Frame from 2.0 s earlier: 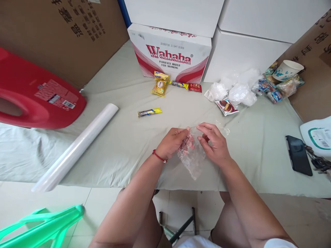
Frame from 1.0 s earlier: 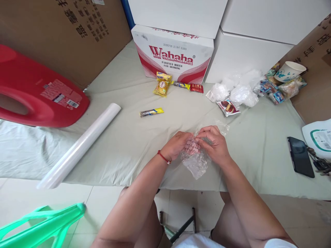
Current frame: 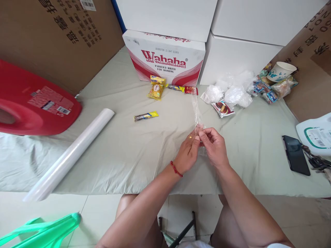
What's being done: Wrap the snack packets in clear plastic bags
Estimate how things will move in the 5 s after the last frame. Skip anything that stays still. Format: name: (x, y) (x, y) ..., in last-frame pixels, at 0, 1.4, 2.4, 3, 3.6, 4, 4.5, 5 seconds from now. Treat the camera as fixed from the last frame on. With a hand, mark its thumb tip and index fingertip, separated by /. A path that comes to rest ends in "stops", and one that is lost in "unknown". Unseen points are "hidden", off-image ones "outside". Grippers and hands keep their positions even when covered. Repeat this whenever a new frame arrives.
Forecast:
clear plastic wrap sheet: (197, 121) (198, 139) (195, 140) (195, 139) (196, 140) (193, 139) (195, 141) (194, 145)
left hand: (200, 136)/(206, 126) (197, 134)/(198, 135) (194, 132)/(196, 139) (194, 133)/(195, 139) (190, 134)/(192, 138) (184, 131)/(186, 135) (185, 128)/(185, 136) (177, 130)/(178, 137)
right hand: (200, 132)/(200, 136) (198, 134)/(200, 137) (199, 134)/(198, 135) (200, 133)/(199, 135) (202, 132)/(202, 135) (212, 125)/(207, 128) (201, 130)/(202, 135) (205, 130)/(204, 133)

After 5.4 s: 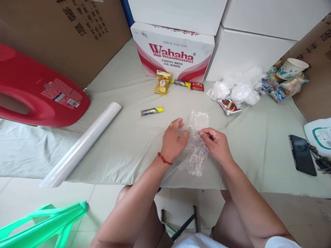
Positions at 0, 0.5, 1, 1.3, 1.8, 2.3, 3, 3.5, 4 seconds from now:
clear plastic wrap sheet: (197, 143) (194, 141) (193, 139) (191, 139) (191, 136) (201, 139) (197, 135) (195, 139) (198, 138)
left hand: (186, 130)/(185, 121) (173, 118)/(173, 127) (164, 117)/(164, 127) (158, 117)/(158, 126) (164, 119)/(162, 115) (192, 136)/(191, 125) (184, 128)/(179, 117) (183, 128)/(179, 118) (188, 132)/(184, 122)
right hand: (199, 132)/(199, 136) (212, 126)/(208, 129) (217, 126)/(215, 128) (221, 126)/(219, 129) (217, 129)/(215, 134) (221, 127)/(220, 128) (206, 156)/(209, 138) (221, 158)/(216, 161) (201, 145)/(193, 143)

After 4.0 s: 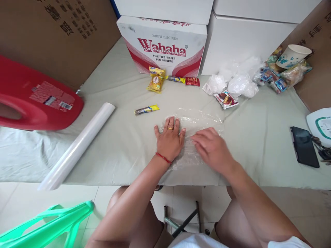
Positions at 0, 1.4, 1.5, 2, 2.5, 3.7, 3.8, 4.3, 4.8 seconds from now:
clear plastic wrap sheet: (194, 135) (194, 135) (191, 135) (189, 136) (192, 136) (190, 138) (189, 139) stops
red snack packet: (192, 81) (192, 81) (192, 81) (192, 81) (192, 81) (192, 81) (192, 81) (192, 81) (192, 129)
chocolate pie packet: (226, 100) (226, 100) (226, 100) (226, 100) (226, 100) (220, 94) (219, 99) (193, 90) (160, 72)
left hand: (183, 129)/(180, 119) (168, 121)/(175, 118) (165, 120)/(170, 119) (171, 118)/(170, 113) (180, 120)/(173, 110) (173, 122)/(174, 112) stops
right hand: (196, 142)/(189, 140) (154, 186)/(151, 167) (154, 186)/(151, 169) (169, 201)/(164, 191) (196, 96)/(193, 96) (215, 102)/(218, 94) (217, 104)/(224, 95) (205, 99)/(197, 87) (186, 125)/(181, 120)

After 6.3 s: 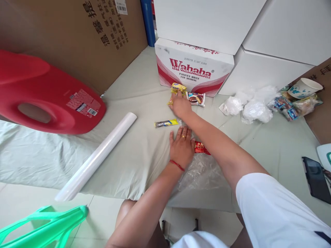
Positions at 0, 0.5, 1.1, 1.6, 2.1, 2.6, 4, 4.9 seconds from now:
clear plastic wrap sheet: (202, 164) (205, 165) (203, 160) (206, 160) (207, 158) (207, 160) (197, 162) (201, 163)
yellow wafer packet: (179, 87) (176, 96) (199, 116) (201, 146) (202, 145) (204, 145) (201, 144) (205, 146)
square yellow cake packet: (172, 101) (187, 113) stops
left hand: (193, 138)/(191, 128) (194, 139)/(192, 129) (187, 132)/(188, 126) (198, 141)/(190, 128) (196, 154)/(200, 143) (200, 150)/(206, 144) (178, 136)/(185, 140) (193, 152)/(206, 155)
right hand: (170, 104)/(173, 94) (181, 99)/(181, 95) (196, 124)/(196, 109) (207, 140)/(206, 129) (200, 126)/(201, 126) (203, 132)/(202, 134) (200, 153)/(196, 152) (215, 177)/(209, 176)

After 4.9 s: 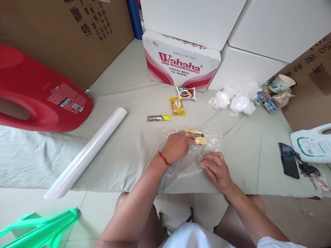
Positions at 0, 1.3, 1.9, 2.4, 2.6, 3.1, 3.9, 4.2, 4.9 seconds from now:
clear plastic wrap sheet: (192, 153) (184, 135) (195, 141) (196, 141) (197, 141) (189, 137) (195, 137) (197, 138) (199, 138)
left hand: (185, 144)/(197, 146) (167, 122)/(164, 123) (192, 140)/(196, 136) (191, 141)/(198, 137) (193, 143)/(199, 139) (183, 137)/(188, 133) (193, 136)/(198, 140) (194, 146)/(201, 140) (193, 135)/(191, 128)
right hand: (205, 164)/(200, 164) (198, 132)/(195, 134) (200, 134)/(199, 135) (206, 143)/(210, 146) (212, 144)/(216, 147) (192, 135)/(188, 135) (192, 146)/(186, 147) (215, 141)/(209, 139) (206, 134)/(197, 136)

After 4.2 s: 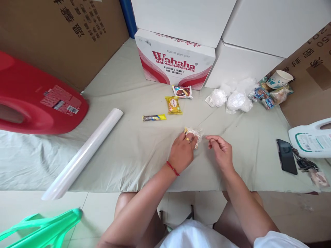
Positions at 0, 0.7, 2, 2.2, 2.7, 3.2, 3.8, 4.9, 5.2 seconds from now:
clear plastic wrap sheet: (193, 136) (194, 137) (270, 107) (268, 104) (274, 104) stops
yellow wafer packet: (192, 136) (194, 137) (270, 107) (268, 104) (274, 104) stops
small crumpled clear plastic piece: (209, 101) (209, 101) (209, 101) (209, 101) (209, 101) (209, 101) (209, 101) (212, 101) (209, 109)
left hand: (190, 145)/(197, 138) (188, 134)/(187, 127) (196, 141)/(196, 142) (197, 141)/(196, 142) (196, 142)/(198, 143) (191, 143)/(197, 147) (193, 163)/(198, 167) (212, 108)/(209, 102) (211, 115)/(208, 122)
right hand: (211, 139)/(205, 137) (201, 132)/(193, 135) (268, 99)/(267, 99) (270, 101)/(271, 102) (251, 99)/(257, 95) (257, 96)/(260, 92) (212, 161)/(205, 163) (198, 160)/(190, 161) (209, 154)/(202, 156)

